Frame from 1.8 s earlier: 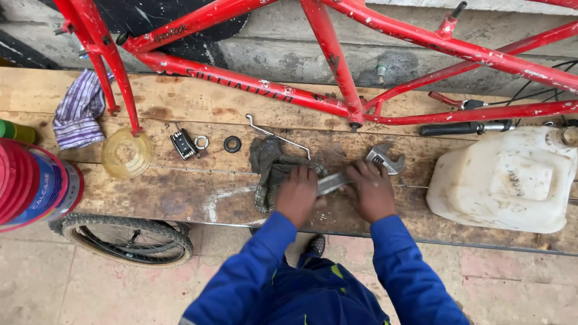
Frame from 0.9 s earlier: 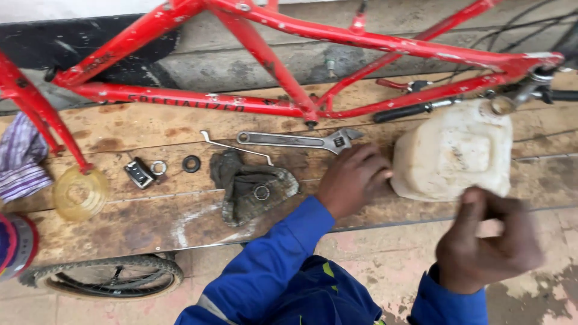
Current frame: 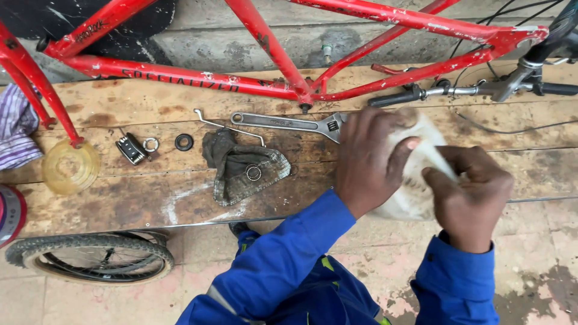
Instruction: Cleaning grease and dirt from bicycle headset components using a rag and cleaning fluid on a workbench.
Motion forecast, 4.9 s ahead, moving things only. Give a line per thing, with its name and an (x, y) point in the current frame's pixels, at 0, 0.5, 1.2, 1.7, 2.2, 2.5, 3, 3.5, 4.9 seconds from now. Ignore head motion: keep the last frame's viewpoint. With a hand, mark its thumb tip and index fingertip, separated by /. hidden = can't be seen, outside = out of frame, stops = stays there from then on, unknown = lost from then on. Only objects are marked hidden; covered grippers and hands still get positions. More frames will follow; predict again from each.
white plastic jerrycan: (417, 164) (346, 175) (336, 174) (332, 176) (332, 175) (332, 178) (330, 180) (331, 178) (352, 178)
small jerrycan cap: (406, 117) (310, 155) (314, 153) (314, 150) hidden hidden hidden hidden (215, 180)
left hand: (414, 139)/(406, 122) (318, 163)/(318, 152) (319, 158)/(309, 162) (307, 164)/(314, 156) (320, 157)/(318, 158) (325, 159)/(319, 159) (317, 161)/(315, 157) (324, 152)/(313, 149) (203, 174)/(206, 179)
right hand: (428, 171)/(434, 152) (358, 176)/(359, 165) (326, 159)/(330, 156) (335, 162)/(331, 155) (327, 157)/(331, 153) (331, 158)/(333, 157) (329, 156)/(331, 156) (335, 150)/(331, 153) (233, 198)/(230, 193)

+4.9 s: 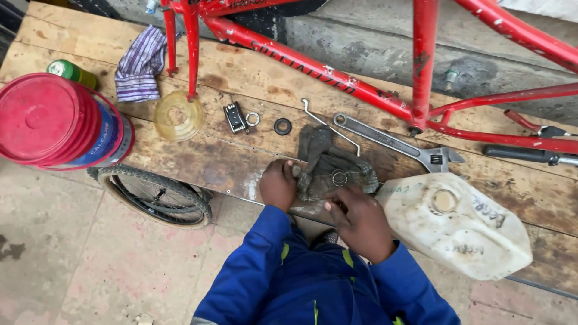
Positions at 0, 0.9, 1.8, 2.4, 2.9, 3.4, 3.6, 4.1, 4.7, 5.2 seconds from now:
white plastic jerrycan: (454, 224) (454, 224) (454, 224) (454, 224) (441, 221) (431, 219) (417, 210) (379, 196) (364, 190) (357, 192)
small jerrycan cap: (296, 171) (285, 168) (285, 168) (284, 168) (275, 163) (358, 191) (352, 190) (325, 187) (297, 186) (289, 186)
dirty dark grey rag: (330, 167) (325, 169) (320, 178) (314, 170) stops
metal bearing ring: (340, 179) (340, 180) (332, 190) (326, 198) stops
left hand: (288, 161)/(287, 166) (319, 180)/(315, 176) (311, 172)/(310, 169) (280, 174)/(276, 165) (282, 167)/(272, 161) (358, 198)/(360, 181) (354, 205)/(352, 177) (326, 198)/(323, 176) (296, 193)/(298, 175) (285, 193)/(286, 175)
right hand: (330, 203)/(326, 196) (345, 190)/(363, 168) (340, 201)/(348, 176) (347, 217)/(345, 217) (460, 241)/(484, 225) (452, 233)/(458, 208) (433, 224)/(432, 199) (380, 209)/(371, 185) (336, 198)/(331, 186) (323, 191)/(315, 198)

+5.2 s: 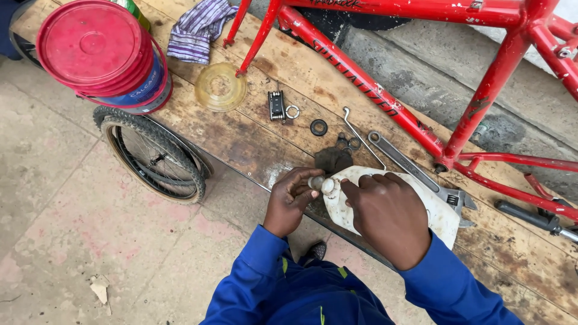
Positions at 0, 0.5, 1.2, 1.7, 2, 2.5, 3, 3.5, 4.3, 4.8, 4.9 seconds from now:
white plastic jerrycan: (379, 206) (380, 207) (387, 208) (452, 229) (471, 223) (495, 235) (478, 225) stops
small jerrycan cap: (316, 182) (313, 184) (327, 188) (336, 197) (356, 208) (344, 210) (347, 208) (353, 211) (351, 199) (350, 199) (343, 200)
dirty dark grey rag: (333, 161) (333, 161) (333, 161) (333, 161) (333, 161) (333, 161) (333, 161) (333, 161) (333, 181) stops
left hand: (314, 188)/(319, 171) (312, 188)/(317, 171) (328, 196)/(330, 177) (336, 206)/(334, 187) (355, 220)/(354, 198) (346, 219)/(341, 197) (348, 218)/(345, 198) (351, 216)/(346, 203) (315, 199)/(309, 198) stops
right hand: (361, 194)/(349, 199) (359, 196)/(346, 199) (366, 205)/(363, 193) (476, 229)/(489, 206) (495, 219)/(515, 207) (493, 248)/(501, 240) (373, 231)/(372, 215) (352, 224)/(355, 202) (348, 203)/(353, 195) (347, 201)/(353, 197) (343, 204)/(347, 197)

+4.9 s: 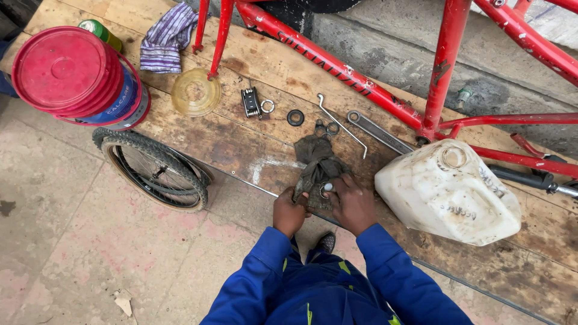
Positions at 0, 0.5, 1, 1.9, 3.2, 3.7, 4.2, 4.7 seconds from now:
white plastic jerrycan: (448, 193) (448, 193) (448, 193) (448, 193) (448, 193) (448, 193) (448, 193) (432, 190)
small jerrycan cap: (328, 187) (330, 185) hidden hidden (454, 151) (449, 151) (447, 153) (445, 155)
right hand: (329, 191)/(333, 184) (332, 190)/(335, 183) (334, 199)/(331, 202) (330, 199)/(333, 186) (445, 156)/(449, 155) (434, 168)/(446, 163) (409, 117)/(423, 110) (445, 191)/(481, 176)

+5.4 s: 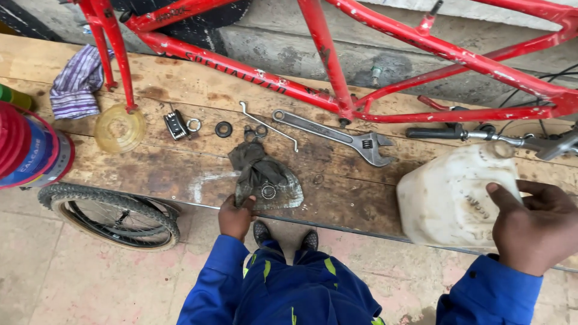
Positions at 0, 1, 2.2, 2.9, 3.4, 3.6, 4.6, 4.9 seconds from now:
dirty dark grey rag: (264, 177) (240, 164) (229, 155) (227, 156) (223, 154) (223, 157) (233, 161) (224, 153)
metal bearing ring: (268, 191) (239, 177) hidden hidden hidden hidden (229, 173) (232, 170)
left hand: (253, 196)/(251, 198) (223, 170)/(215, 168) (220, 184)/(219, 165) (219, 174)/(214, 171) (201, 165)/(200, 163) (204, 166)/(201, 163) stops
right hand: (491, 177)/(518, 185) (257, 175)/(264, 171) (227, 185)/(226, 166) (242, 176)/(235, 165) (225, 183)/(226, 165) (219, 187)/(225, 169) (250, 163)/(257, 160) (219, 178)/(239, 163)

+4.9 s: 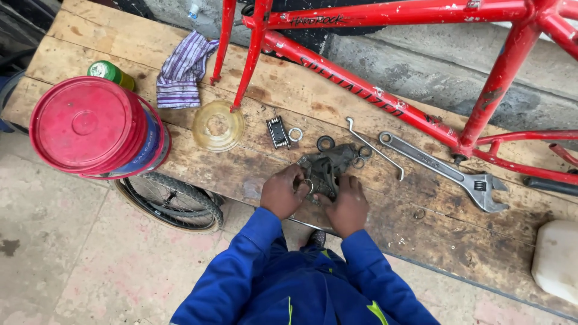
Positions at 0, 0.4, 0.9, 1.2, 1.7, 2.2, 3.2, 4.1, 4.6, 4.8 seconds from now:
dirty dark grey rag: (325, 170) (323, 168) (361, 180) (367, 192) (354, 168) (365, 160) (386, 150) (380, 166) (387, 152) (391, 154)
metal bearing ring: (307, 186) (299, 181) (312, 182) hidden hidden hidden (319, 172) hidden hidden hidden
metal bearing ring: (332, 190) (345, 189) (362, 189) (367, 193) hidden hidden (384, 167) (380, 165) stops
left hand: (303, 185)/(300, 180) (292, 179)/(291, 177) (313, 182)/(310, 177) (328, 178)/(322, 177) (343, 180)/(349, 168) (356, 159)/(358, 160) (373, 162)/(371, 163) (372, 160)/(356, 145) (377, 161)/(376, 154) (376, 158)/(385, 154)
right hand: (316, 196)/(338, 183) (320, 192)/(336, 180) (363, 170)/(362, 172) (378, 179)/(365, 179) (356, 183)/(361, 176) (369, 176)/(372, 177) (411, 146)/(405, 145) (390, 176)/(392, 170) (395, 171)/(398, 172) (392, 174)/(393, 176)

